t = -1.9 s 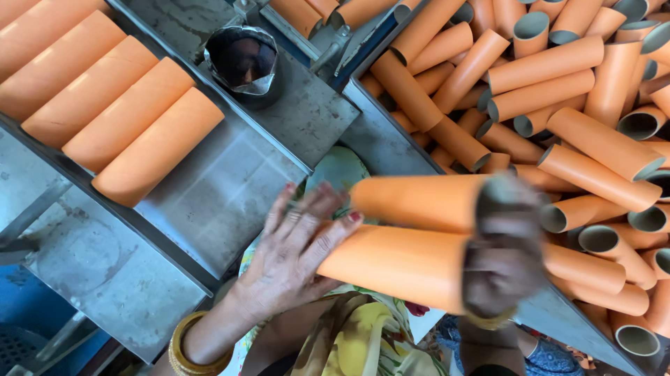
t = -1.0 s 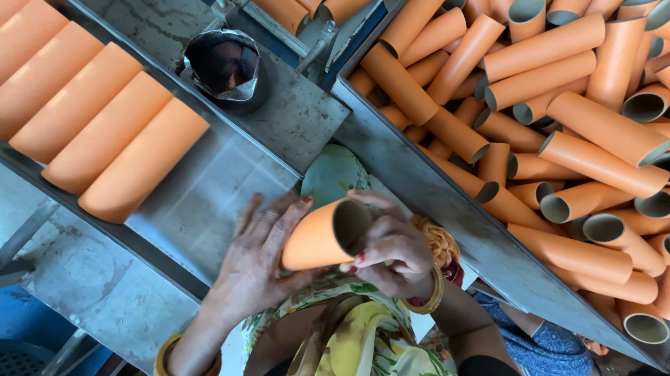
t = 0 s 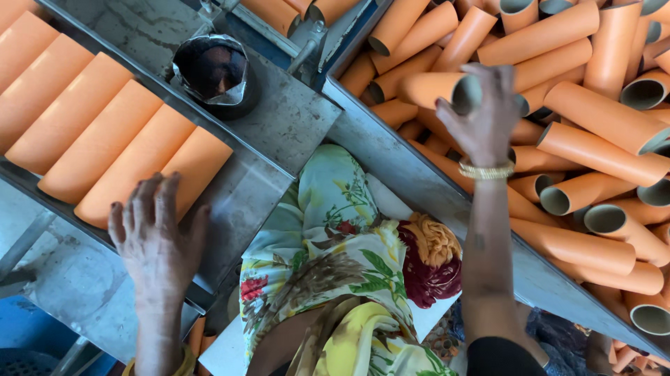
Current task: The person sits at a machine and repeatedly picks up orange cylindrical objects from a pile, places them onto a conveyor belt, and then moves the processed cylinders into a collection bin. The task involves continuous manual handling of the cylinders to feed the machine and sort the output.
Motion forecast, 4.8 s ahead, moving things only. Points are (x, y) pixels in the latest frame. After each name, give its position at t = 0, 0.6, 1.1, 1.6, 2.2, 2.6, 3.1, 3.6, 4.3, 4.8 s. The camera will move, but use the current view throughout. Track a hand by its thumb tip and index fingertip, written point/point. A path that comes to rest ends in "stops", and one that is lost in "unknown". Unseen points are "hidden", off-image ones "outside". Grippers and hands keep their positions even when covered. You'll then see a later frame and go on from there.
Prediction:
orange cardboard tube: (194, 172) (164, 137) (164, 137) (164, 137) (164, 137) (164, 137) (164, 137) hidden hidden hidden
orange cardboard tube: (440, 91) (265, 208) (195, 167) (86, 136) stops
orange cardboard tube: (451, 128) (451, 128) (444, 120) (389, 177) (198, 179) (191, 171) (186, 169) (123, 161) (107, 153) (107, 153)
orange cardboard tube: hidden hidden hidden hidden (600, 115) (600, 115) (577, 113) (427, 154) (210, 212) (199, 176)
orange cardboard tube: hidden hidden hidden hidden (663, 112) (663, 112) (663, 112) (454, 141) (171, 181) (155, 153)
orange cardboard tube: hidden hidden hidden hidden hidden hidden hidden hidden (406, 120) (420, 97)
left hand: (205, 211)/(172, 173) (273, 236)/(264, 178) (196, 206)/(161, 170) (310, 243)/(301, 196) (203, 212)/(159, 171) (186, 212)/(159, 182) (187, 208)/(158, 181) (181, 202)/(139, 174) (228, 240)/(162, 178) (204, 206)/(148, 165)
right hand: (441, 103)/(468, 70) (383, 180)/(391, 134) (448, 150)/(467, 117) (421, 235)/(449, 177) (595, 147)/(666, 129) (575, 158)/(627, 143) (586, 138)/(599, 136) unknown

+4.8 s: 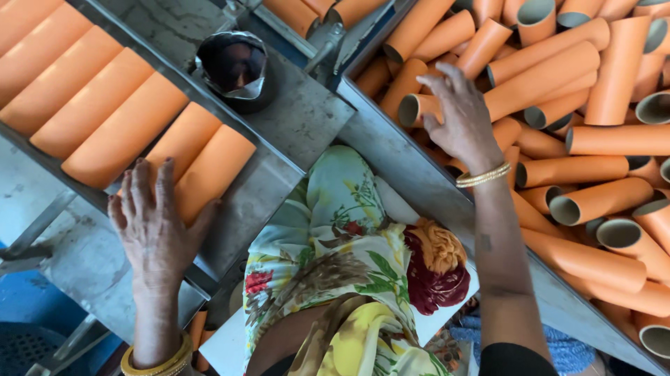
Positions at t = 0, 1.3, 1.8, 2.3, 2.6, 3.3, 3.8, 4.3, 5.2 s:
orange cardboard tube: (213, 175) (139, 161) (139, 161) (139, 161) (139, 161) (139, 161) (139, 161) (139, 161) hidden
orange cardboard tube: (173, 151) (106, 139) (106, 139) (106, 139) (106, 139) (106, 139) (106, 139) hidden hidden
orange cardboard tube: (429, 110) (182, 192) (184, 190) (190, 169) (168, 170) (54, 109) stops
orange cardboard tube: hidden (514, 103) (516, 109) (489, 112) (350, 173) (188, 194) (179, 209) (170, 209) (166, 246)
orange cardboard tube: hidden (546, 53) (551, 64) (515, 64) (338, 110) (139, 172) (125, 184) (126, 226) (109, 239)
orange cardboard tube: hidden (631, 43) (636, 71) (401, 127) (220, 169) (104, 176) (102, 175) (114, 155) (114, 155)
left hand: (215, 205)/(166, 162) (191, 222)/(149, 179) (189, 216)/(156, 187) (183, 208)/(143, 180) (153, 220)/(113, 196) (174, 250)/(103, 216) (181, 253)/(113, 232) (183, 255)/(117, 238) (200, 259)/(156, 235)
right hand: (426, 114)/(419, 78) (584, 68)/(621, 34) (563, 71)/(613, 30) (548, 109)/(573, 83) (410, 146)/(432, 99) (223, 147)/(206, 128) (218, 151)/(202, 134) (213, 149)/(206, 127) (210, 200)/(191, 151)

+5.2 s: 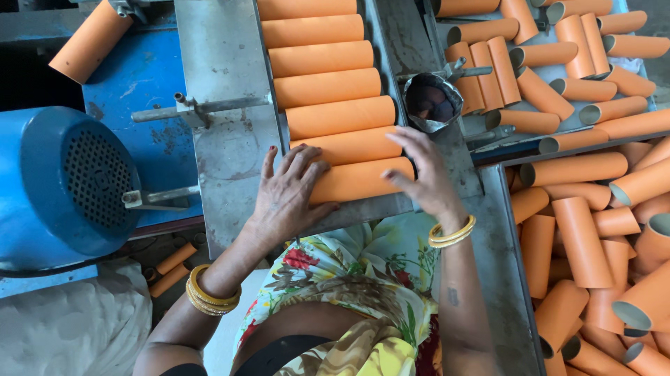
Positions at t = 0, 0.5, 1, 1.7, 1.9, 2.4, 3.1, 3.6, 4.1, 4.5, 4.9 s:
orange cardboard tube: (361, 180) (358, 157) (357, 152) (347, 73) stops
orange cardboard tube: (345, 147) (358, 122) (396, 116) (590, 121) (590, 121) (590, 121) (590, 121) (590, 121) (590, 121) hidden hidden
orange cardboard tube: hidden hidden (587, 220) (518, 215) (428, 232) (356, 147) (350, 148) (338, 111) (336, 116) (343, 109) (347, 87)
orange cardboard tube: hidden hidden outside outside outside (663, 289) (600, 291) (631, 293) (539, 260) (561, 264) (611, 240)
orange cardboard tube: hidden hidden hidden hidden hidden (598, 258) (598, 258) (598, 258) (569, 256) (592, 247) (644, 192)
left hand: (332, 206)/(324, 167) (337, 184)/(333, 140) (339, 176)/(337, 136) (417, 240)/(453, 214) (394, 248)/(440, 214) (345, 171)/(353, 133) (339, 168)/(342, 138) (339, 163)/(340, 135) (345, 167)/(342, 136) (353, 165)/(355, 132) (363, 158)/(360, 127)
right hand: (385, 173)/(393, 133) (376, 174)/(391, 130) (566, 231)/(597, 215) (515, 272)/(572, 244) (488, 284)/(509, 244) (650, 324)/(669, 310) (628, 322)/(627, 320) (662, 339)/(666, 340) (573, 289)/(574, 268) (602, 290)/(605, 272) (623, 275)/(638, 263)

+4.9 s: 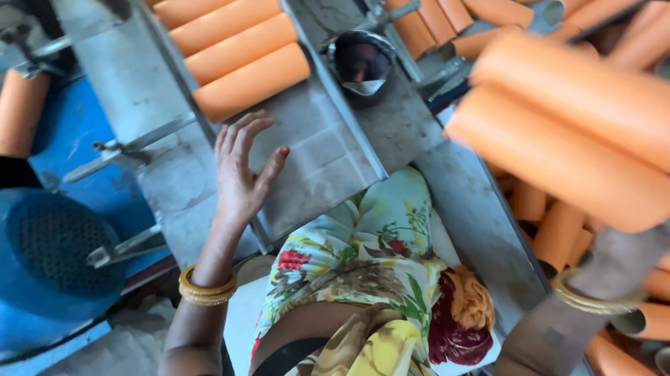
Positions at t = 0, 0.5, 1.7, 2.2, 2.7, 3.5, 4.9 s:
orange cardboard tube: (555, 157) (293, 157) (316, 133) (311, 130) (307, 128) (304, 109) (304, 109)
orange cardboard tube: (576, 94) (278, 115) (244, 112) (231, 88) stops
orange cardboard tube: hidden hidden (540, 165) (540, 165) (540, 159) (572, 177) (251, 66)
orange cardboard tube: hidden hidden hidden (557, 212) (558, 217) outside (305, 155)
left hand: (284, 153)/(267, 124) (276, 185)/(248, 135) (283, 168)/(272, 128) unknown
right hand: (587, 185)/(598, 168) (338, 136)/(327, 124) (529, 180)/(560, 161) (513, 183)/(530, 169) (524, 182)/(529, 157) (633, 225)/(625, 203) (510, 142)/(535, 120)

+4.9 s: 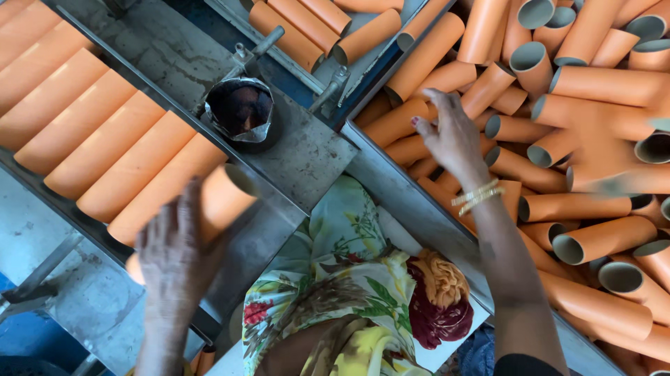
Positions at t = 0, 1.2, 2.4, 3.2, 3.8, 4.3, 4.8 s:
orange cardboard tube: (206, 214) (136, 174) (136, 174) (136, 174) (136, 174) hidden hidden
orange cardboard tube: (396, 123) (270, 200) (173, 168) hidden hidden hidden hidden
orange cardboard tube: hidden (502, 88) (491, 118) (226, 211) (216, 197) (180, 202) (180, 202)
orange cardboard tube: hidden (481, 63) (479, 57) (197, 184) (177, 176) (159, 177) (159, 177)
orange cardboard tube: hidden hidden (448, 167) (448, 167) (458, 154) (321, 222) (219, 199)
orange cardboard tube: hidden hidden hidden (422, 129) (422, 129) (422, 129) (439, 119)
left hand: (225, 238)/(192, 181) (264, 240)/(236, 185) (188, 202)/(142, 177) (241, 242)/(191, 187) (225, 228)/(184, 190) (299, 261)/(281, 201) (220, 239)/(183, 197)
right hand: (416, 118)/(429, 90) (424, 146)/(440, 112) (539, 114)/(550, 109) (266, 185)/(262, 142) (467, 138)/(472, 121) (371, 244)/(364, 230) (436, 161)/(459, 112)

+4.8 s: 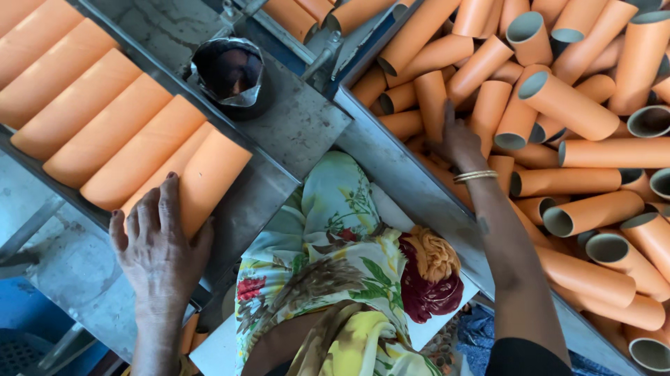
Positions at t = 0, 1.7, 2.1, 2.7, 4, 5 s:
orange cardboard tube: (209, 180) (161, 164) (92, 151) stops
orange cardboard tube: (431, 104) (217, 181) (160, 193) (136, 167) stops
orange cardboard tube: (520, 110) (542, 98) (483, 146) (233, 232) (229, 193) (220, 187)
orange cardboard tube: (568, 106) (596, 99) (500, 91) (158, 233) (170, 184) (176, 174)
orange cardboard tube: hidden hidden hidden hidden (456, 80) (435, 95)
left hand: (210, 222)/(169, 177) (215, 216)/(184, 178) (232, 221)/(200, 181) (256, 264)/(210, 199) (230, 227)/(196, 186) (228, 218)/(195, 170)
right hand: (427, 147)/(451, 98) (563, 114)/(575, 97) (534, 173)/(542, 159) (270, 185)/(261, 167) (443, 124)/(444, 105) (434, 108)/(450, 61)

